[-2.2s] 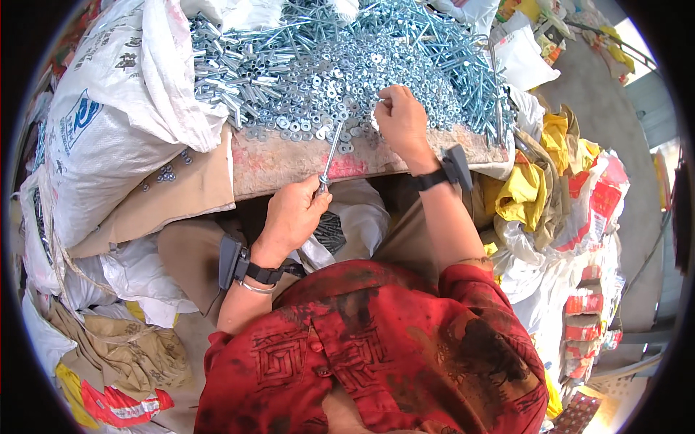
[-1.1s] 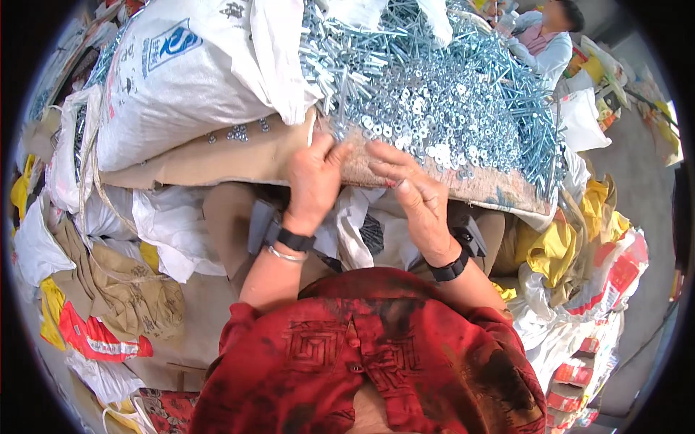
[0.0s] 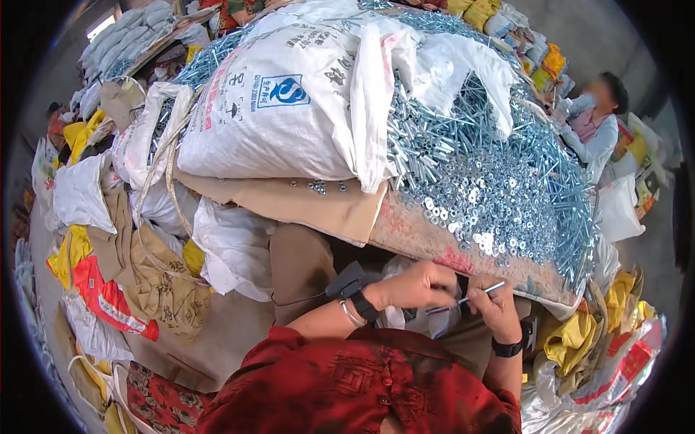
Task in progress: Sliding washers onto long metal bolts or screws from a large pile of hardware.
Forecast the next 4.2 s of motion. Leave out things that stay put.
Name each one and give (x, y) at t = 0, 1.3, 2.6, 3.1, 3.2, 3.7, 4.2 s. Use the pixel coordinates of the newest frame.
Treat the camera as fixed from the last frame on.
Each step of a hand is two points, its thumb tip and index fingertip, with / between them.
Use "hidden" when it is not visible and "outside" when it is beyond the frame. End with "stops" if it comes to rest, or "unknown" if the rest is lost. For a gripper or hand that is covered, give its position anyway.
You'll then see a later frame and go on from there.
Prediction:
long metal bolt: hidden (495, 204) (453, 246) (427, 219) (427, 220) (425, 222) (432, 227)
short metal sleeve: hidden (423, 233) (418, 223) (419, 185) (421, 190) (421, 195) (433, 198)
left hand: (451, 292)/(451, 290) (417, 219)/(435, 215) (419, 222)/(433, 226) (439, 243)/(438, 254) (438, 244)/(436, 253) (438, 245)/(435, 253) (442, 252)/(437, 258)
right hand: (470, 290)/(475, 300) (504, 195)/(503, 196) (484, 265)/(480, 266) (473, 215)/(474, 213) (468, 212)/(471, 207) (480, 216)/(479, 215) (465, 244)/(471, 237)

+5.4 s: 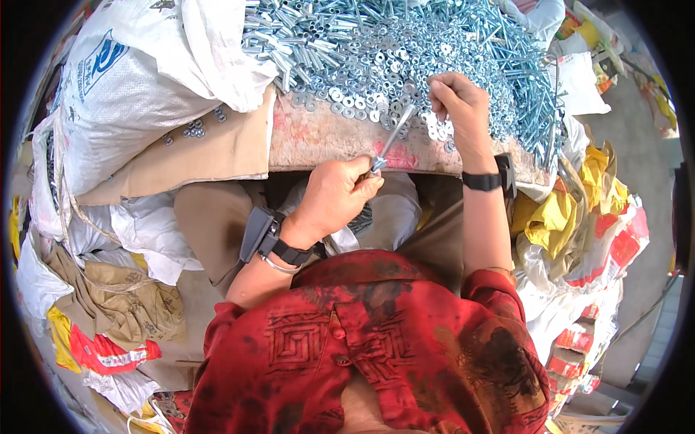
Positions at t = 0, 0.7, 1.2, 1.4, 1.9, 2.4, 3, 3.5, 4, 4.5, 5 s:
long metal bolt: (393, 138) (411, 160) (447, 207) (453, 195) (453, 172) (414, 117) (449, 170) hidden hidden hidden hidden
short metal sleeve: (405, 117) hidden hidden hidden (475, 161) (432, 94) (463, 164) hidden hidden hidden hidden
handful of metal sleeves: hidden hidden hidden hidden hidden hidden hidden hidden hidden (337, 41) (322, 80)
left hand: (378, 181)/(369, 182) (384, 199)/(370, 195) (414, 230)/(402, 220) (414, 207)/(405, 200) (417, 191)/(411, 178) (397, 171)/(378, 171) (416, 189)/(415, 178) (309, 69)/(324, 47) (320, 44)/(327, 38) (349, 55)/(336, 52) (344, 81)/(344, 86)
right hand: (433, 87)/(425, 86) (444, 145)/(450, 142) (486, 197)/(491, 191) (478, 195)/(487, 190) (446, 177)/(400, 152) (467, 137)/(433, 129) (443, 168)/(441, 183) (426, 194)/(425, 193) (429, 178)/(427, 185) (430, 162)/(433, 162) (382, 97)/(387, 98)

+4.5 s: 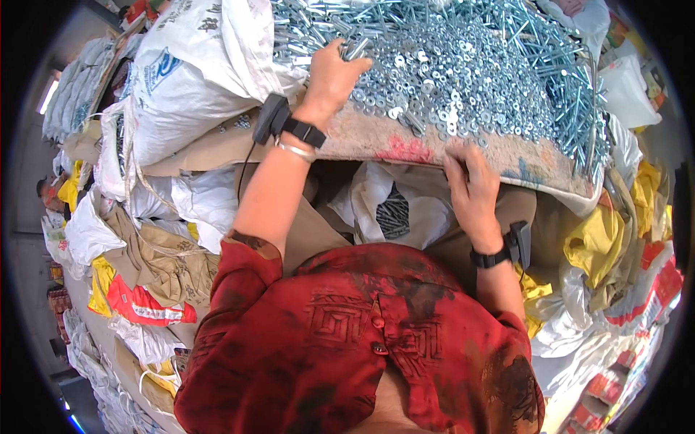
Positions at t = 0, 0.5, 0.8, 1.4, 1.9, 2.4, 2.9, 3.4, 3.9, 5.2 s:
handful of metal sleeves: (354, 50) (342, 85) (333, 87) (329, 97) (338, 95) (363, 116) (371, 138) (339, 120) (364, 141) (332, 137)
long metal bolt: hidden hidden hidden (386, 5) (383, 43) (376, 117) (391, 118) (385, 139) (403, 155) (339, 102)
left hand: (366, 61)/(356, 60) (360, 84)/(362, 89) (349, 85)/(351, 87) (346, 88)/(353, 90) (355, 95)/(355, 96) (353, 115)/(347, 102) (361, 130)/(366, 115) (353, 110)/(363, 108) (374, 119)/(380, 118) (352, 128)/(358, 127)
right hand: (441, 158)/(444, 158) (397, 97)/(404, 99) (363, 79)/(364, 75) (412, 13)/(414, 15) (430, 32)/(433, 28) (372, 126)/(377, 117) (383, 120)/(391, 131) (407, 162)/(399, 147) (421, 181)/(422, 177) (415, 117)/(417, 112)

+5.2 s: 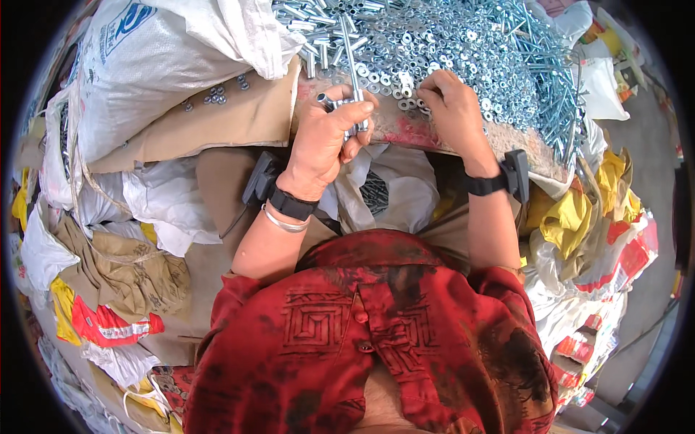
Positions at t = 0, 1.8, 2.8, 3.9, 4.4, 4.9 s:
handful of metal sleeves: (341, 113) (382, 147) (368, 128) (385, 142) (371, 128) (395, 148)
long metal bolt: (353, 74) (422, 119) (405, 94) (429, 108) (422, 89) (444, 121)
left hand: (369, 104)/(371, 104) (382, 146)/(378, 138) (394, 140)/(388, 138) (405, 151)/(402, 137) (394, 126)/(383, 122) (403, 147)/(400, 136)
right hand: (419, 97)/(421, 92) (467, 96)/(465, 99) (447, 61)/(449, 57) (411, 128)/(406, 122) (458, 104)/(416, 89) (431, 106)/(425, 121)

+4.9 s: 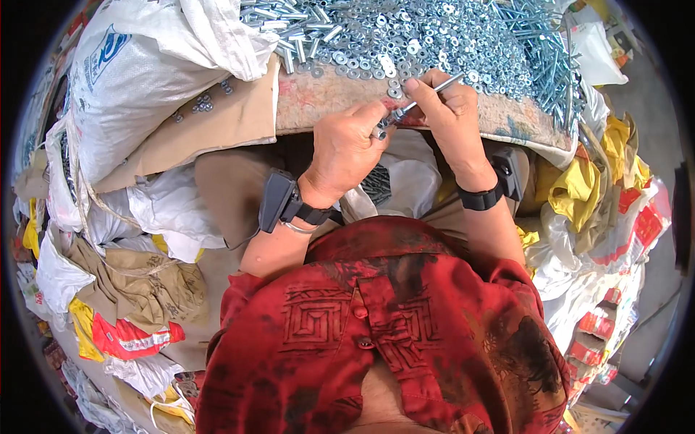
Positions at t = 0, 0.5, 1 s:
handful of metal sleeves: (380, 130) (401, 155) (332, 107)
long metal bolt: (426, 97) (437, 130) hidden
left hand: (389, 129)/(383, 118) (403, 151)/(400, 140) (348, 92)/(349, 93)
right hand: (409, 82)/(407, 99) (416, 125)/(430, 139) (408, 20)/(410, 22)

